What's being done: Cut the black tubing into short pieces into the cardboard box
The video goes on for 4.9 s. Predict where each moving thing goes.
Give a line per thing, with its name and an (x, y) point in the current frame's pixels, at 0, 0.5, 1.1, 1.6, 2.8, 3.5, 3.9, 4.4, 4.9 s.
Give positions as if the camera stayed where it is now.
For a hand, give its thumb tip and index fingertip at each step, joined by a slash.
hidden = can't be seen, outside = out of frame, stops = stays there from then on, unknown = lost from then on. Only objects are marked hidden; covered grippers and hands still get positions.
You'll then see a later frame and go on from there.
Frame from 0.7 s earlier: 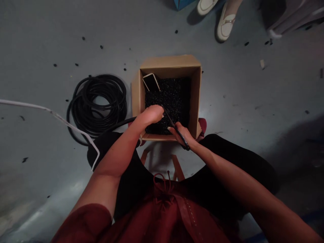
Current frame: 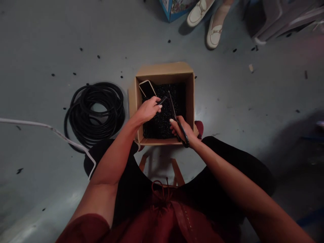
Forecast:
coiled black tubing: (161, 101) (162, 103) (162, 104) (163, 106) (163, 109) (163, 103) (162, 101) (162, 100) (160, 98)
left hand: (160, 106)/(162, 102) (162, 107)/(165, 108) (162, 107)/(165, 108) (163, 110)/(165, 111) (163, 113)/(164, 115) (162, 108)/(164, 104) (161, 106)/(163, 102) (161, 104)/(164, 104) (159, 102)/(162, 105)
right hand: (169, 120)/(173, 122) (168, 122)/(171, 120) (169, 124)/(171, 122) (168, 125)/(171, 123) (170, 126)/(173, 129) (171, 119)/(172, 120) (171, 124)/(174, 117) (174, 121)/(176, 115) (171, 119)/(171, 114)

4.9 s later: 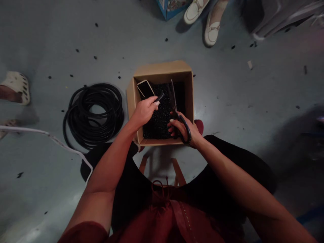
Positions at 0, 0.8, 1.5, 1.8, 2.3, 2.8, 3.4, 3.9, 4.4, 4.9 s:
black-handled scissors: (177, 116) (174, 116) (171, 118) (172, 118) (173, 119) (173, 123) (172, 128) (172, 131) (173, 130) (175, 121)
coiled black tubing: (158, 99) (155, 98) (158, 101) (159, 103) (162, 106) (163, 110) (163, 117) (163, 119) (163, 119) (160, 104)
left hand: (158, 103)/(161, 106) (154, 102)/(156, 101) (157, 105)/(161, 103) (158, 106)/(162, 103) (160, 109)/(164, 106) (163, 113)/(165, 114) (162, 119)/(161, 125) (163, 121)/(159, 126) (162, 122)/(162, 126) (160, 109)/(162, 104)
right hand: (170, 120)/(170, 114) (167, 122)/(169, 116) (164, 123)/(165, 118) (164, 124)/(166, 118) (164, 124)/(168, 119) (168, 127)/(172, 126) (169, 133)/(171, 132) (169, 135)/(170, 134) (169, 133)/(171, 134) (170, 123)/(169, 124)

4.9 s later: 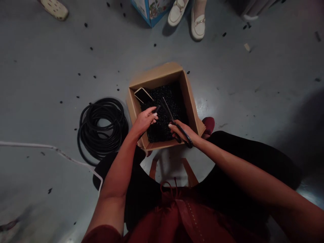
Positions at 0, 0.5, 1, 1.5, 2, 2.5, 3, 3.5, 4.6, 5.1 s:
black-handled scissors: (174, 123) (174, 122) (172, 125) (173, 126) (173, 126) (173, 128) (173, 130) (175, 122) (173, 125) (173, 126)
coiled black tubing: (156, 109) (155, 109) (158, 111) (160, 114) (159, 116) (160, 118) (160, 119) (156, 112) (158, 111) (159, 113)
left hand: (157, 114)/(158, 108) (155, 112)/(157, 114) (157, 114)/(160, 114) (160, 116)/(161, 121) (159, 117)/(161, 121) (160, 119)/(158, 126) (160, 121)/(161, 125) (157, 115)/(159, 112) (158, 115)/(159, 111) (161, 116)/(163, 117)
right hand: (169, 126)/(169, 126) (168, 125)/(170, 121) (165, 129)/(168, 122) (165, 130)/(168, 125) (165, 129)/(168, 128) (170, 133)/(171, 131) (170, 134)/(172, 134) (169, 125)/(173, 123) (166, 130)/(170, 123) (166, 131)/(170, 123)

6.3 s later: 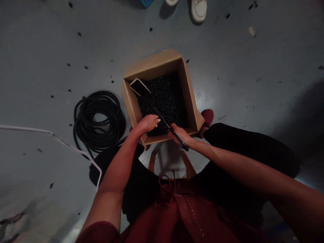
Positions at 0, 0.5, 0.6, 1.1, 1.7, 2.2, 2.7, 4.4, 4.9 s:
black-handled scissors: (170, 129) (171, 136) (171, 134) (171, 115) (171, 111) (172, 110) (172, 111) (167, 140) (172, 162)
coiled black tubing: (159, 118) (160, 126) (161, 122) (152, 99) (151, 98) (153, 99) (154, 100) (149, 128) (157, 156)
left hand: (159, 121)/(156, 126) (161, 128)/(160, 130) (160, 124)/(161, 125) (152, 105)/(153, 97) (152, 103)/(153, 101) (153, 104)/(155, 100) (154, 104)/(156, 100) (149, 135)/(151, 129) (160, 162)/(159, 150)
right hand: (169, 134)/(169, 132) (163, 136)/(167, 139) (163, 135)/(168, 137) (166, 120)/(169, 115) (168, 118)/(167, 110) (168, 117)/(168, 109) (170, 119)/(168, 109) (162, 148)/(160, 137) (171, 171)/(168, 159)

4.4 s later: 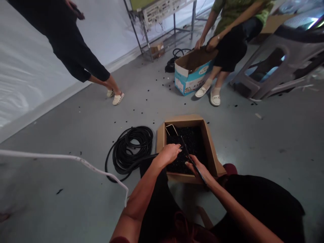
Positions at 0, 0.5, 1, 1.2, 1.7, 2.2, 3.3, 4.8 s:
black-handled scissors: (191, 160) (192, 182) (199, 177) (198, 179) (199, 180) (198, 177) (198, 179) (196, 188)
coiled black tubing: (181, 147) (182, 170) (190, 167) (188, 167) (188, 167) (190, 166) (189, 166) (185, 172)
left hand: (181, 150)/(181, 150) (183, 173)/(183, 168) (189, 170)/(190, 164) (188, 171)/(189, 165) (188, 171)/(190, 166) (190, 168)/(191, 166) (188, 172)/(190, 165) (185, 177)/(186, 169)
right hand: (186, 163)/(185, 158) (190, 189)/(188, 181) (195, 189)/(198, 175) (194, 190)/(197, 176) (198, 189)/(196, 179) (199, 186)/(196, 178) (197, 185)/(195, 181) (193, 196)/(194, 187)

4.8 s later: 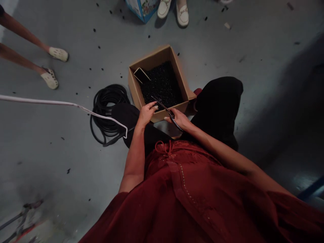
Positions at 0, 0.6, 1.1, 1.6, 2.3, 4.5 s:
black-handled scissors: (169, 112) (168, 112) (168, 111) (171, 109) (171, 110) (175, 103)
coiled black tubing: (156, 104) (157, 105) (159, 106) (164, 101) (165, 106) (170, 108)
left hand: (157, 107)/(157, 102) (158, 107)/(159, 102) (160, 108)/(162, 104) (163, 104)/(165, 103) (164, 107)/(165, 109) (172, 115)/(172, 106)
right hand: (166, 118)/(168, 113) (164, 118)/(166, 114) (166, 116)/(167, 113) (169, 112)/(171, 112) (171, 115)/(172, 114) (166, 108)/(171, 106)

